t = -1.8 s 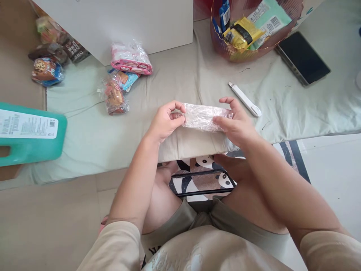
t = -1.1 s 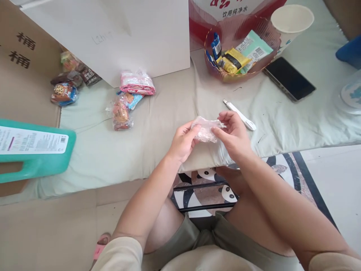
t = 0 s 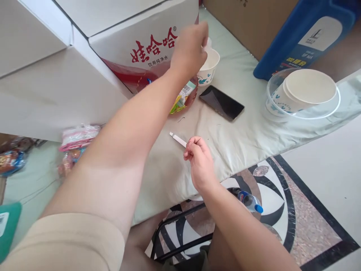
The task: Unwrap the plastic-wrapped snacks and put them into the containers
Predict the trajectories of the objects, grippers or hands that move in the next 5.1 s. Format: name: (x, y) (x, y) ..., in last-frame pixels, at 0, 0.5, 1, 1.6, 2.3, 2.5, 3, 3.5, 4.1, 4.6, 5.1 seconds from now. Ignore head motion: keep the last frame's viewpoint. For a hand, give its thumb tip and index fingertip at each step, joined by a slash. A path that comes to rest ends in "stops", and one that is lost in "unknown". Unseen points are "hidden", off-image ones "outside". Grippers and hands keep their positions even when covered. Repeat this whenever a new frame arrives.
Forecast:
pink wafer packs: (80, 138) (80, 138) (80, 138) (86, 140) (112, 175) (120, 175) (126, 170) (115, 176) (106, 173) (97, 175) (147, 181)
clear plastic wrap: (80, 134) (80, 134) (80, 134) (85, 137) (118, 175) (124, 175) (129, 168) (121, 174) (112, 170) (101, 169) (149, 178)
white utility knife: (180, 141) (180, 141) (180, 141) (180, 141) (180, 141) (180, 141) (187, 146) (139, 178) (140, 184) (165, 162) (169, 155)
left hand: (195, 55)/(202, 47) (219, 46)/(211, 54) (105, 173)/(101, 188) (84, 179)/(82, 191) (120, 175)/(123, 163) (134, 179)/(127, 157) (130, 173)/(117, 158) (127, 177)/(114, 160) (107, 174)/(93, 161) (91, 176)/(83, 166) (145, 176)/(136, 180)
right hand: (188, 145)/(189, 147) (196, 143)/(198, 146) (144, 179)/(148, 183) (108, 143)/(93, 131) (138, 193)/(121, 185) (150, 184)/(136, 181) (186, 150)/(188, 142) (137, 183)/(142, 186) (142, 190)/(144, 196) (166, 167)/(167, 165) (173, 163)/(166, 153)

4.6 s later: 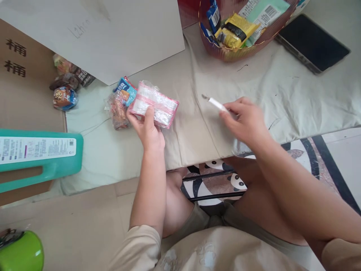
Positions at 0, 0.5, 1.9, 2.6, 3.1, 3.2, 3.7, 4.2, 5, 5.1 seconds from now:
pink wafer packs: (155, 105) (204, 122) (203, 117) (203, 117) (203, 117) (203, 117) (202, 117) (207, 110) (241, 3) (241, 3)
clear plastic wrap: (155, 102) (203, 119) (205, 118) (198, 117) (201, 138) (200, 138) (195, 139) (199, 139) (194, 133) (196, 131)
white utility knife: (221, 108) (231, 98) (241, 100) stops
left hand: (149, 105)/(134, 99) (194, 121)/(183, 125) (162, 116)/(158, 110) (161, 114)/(158, 123) (178, 136)/(179, 141) (173, 123)/(173, 123) (172, 106)/(171, 111) (175, 98)/(171, 109) (166, 106)/(165, 111) (167, 105)/(166, 110)
right hand: (220, 113)/(218, 114) (228, 111)/(221, 98) (246, 105)/(237, 102) (235, 111)/(230, 114) (225, 130)/(238, 138) (228, 123)/(238, 131) (216, 124)/(207, 111) (210, 123)/(201, 102) outside outside

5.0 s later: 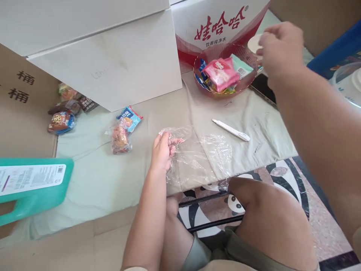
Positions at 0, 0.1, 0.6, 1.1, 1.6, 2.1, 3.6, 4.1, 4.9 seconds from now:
clear plastic wrap: (197, 158) (199, 157) (206, 158) (204, 159) (193, 163) (193, 159) (200, 160) (201, 161) (209, 170)
black smartphone: (264, 87) (264, 87) (273, 89) (275, 92) stops
left hand: (170, 132)/(169, 137) (170, 132)/(170, 136) (178, 130)/(177, 136) (179, 129)/(176, 135) (163, 134)/(163, 138) (151, 130)/(149, 133) (161, 146)/(162, 145) (172, 152)/(167, 141) (181, 147)/(174, 127)
right hand: (259, 47)/(257, 40) (271, 59)/(270, 52) (266, 104)/(284, 85) (266, 108)/(287, 81) (216, 143)/(211, 141) (216, 142)/(221, 142) (226, 146)/(230, 146) (222, 153)/(221, 139) (208, 163)/(207, 166)

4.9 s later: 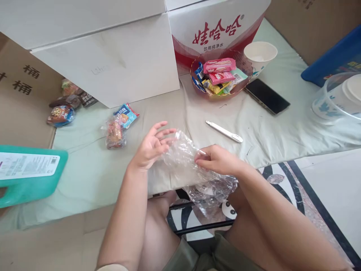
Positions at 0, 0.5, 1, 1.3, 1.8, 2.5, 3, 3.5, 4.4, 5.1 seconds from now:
clear plastic wrap: (197, 169) (191, 148) (189, 151) (194, 164) (192, 153) (196, 137) (195, 139) (195, 139) (194, 151) (187, 143)
left hand: (169, 144)/(166, 126) (189, 149)/(188, 139) (182, 146)/(180, 143) (178, 149)/(179, 149) (179, 149)/(177, 139) (178, 137)/(175, 138) (181, 136)/(177, 140) (180, 134)/(175, 138) (179, 145)/(177, 123) (180, 142)/(174, 128)
right hand: (197, 163)/(196, 165) (195, 147)/(191, 145) (203, 149)/(195, 140) (208, 148)/(209, 157) (197, 152)/(201, 141) (206, 142)/(212, 144) (205, 143)/(211, 145) (205, 142)/(212, 144) (202, 151)/(210, 150) (199, 152)/(205, 149)

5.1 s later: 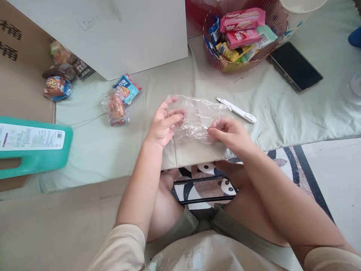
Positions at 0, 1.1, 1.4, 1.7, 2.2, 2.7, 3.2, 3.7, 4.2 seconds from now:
clear plastic wrap: (195, 120) (204, 128) (205, 118) (216, 122) (206, 126) (222, 77) outside hidden hidden
left hand: (187, 119)/(180, 102) (186, 122)/(177, 122) (176, 110)/(168, 106) (219, 124)/(215, 111) (209, 113)/(205, 117) (226, 60)/(204, 71) outside (289, 15)/outside unknown
right hand: (207, 130)/(214, 128) (220, 122)/(221, 124) (215, 122)/(221, 122) (220, 121)/(223, 124) (213, 122)/(212, 121) (270, 82)/(262, 87) (296, 76)/(283, 83) (278, 90)/(269, 98) (269, 92)/(259, 99)

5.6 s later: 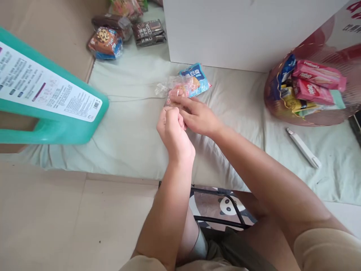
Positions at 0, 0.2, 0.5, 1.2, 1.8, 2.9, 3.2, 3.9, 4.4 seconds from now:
plastic-wrapped orange snack: (176, 94) (177, 97) (223, 117) (276, 152) (258, 152) (254, 165) (258, 164) (266, 150) (266, 145)
left hand: (174, 98)/(175, 124) (177, 102)/(178, 127) (203, 112)/(199, 135) (320, 146)/(299, 145) (282, 135)/(289, 148) (292, 168)/(288, 157) (295, 167)/(288, 150) (317, 162)/(291, 134) (289, 154)/(293, 145)
right hand: (175, 112)/(170, 98) (180, 109)/(173, 105) (237, 127)/(235, 127) (320, 186)/(339, 181) (317, 151)/(311, 149) (288, 161)/(291, 147) (304, 157)/(296, 156) (291, 161)/(289, 147) (301, 164)/(299, 147)

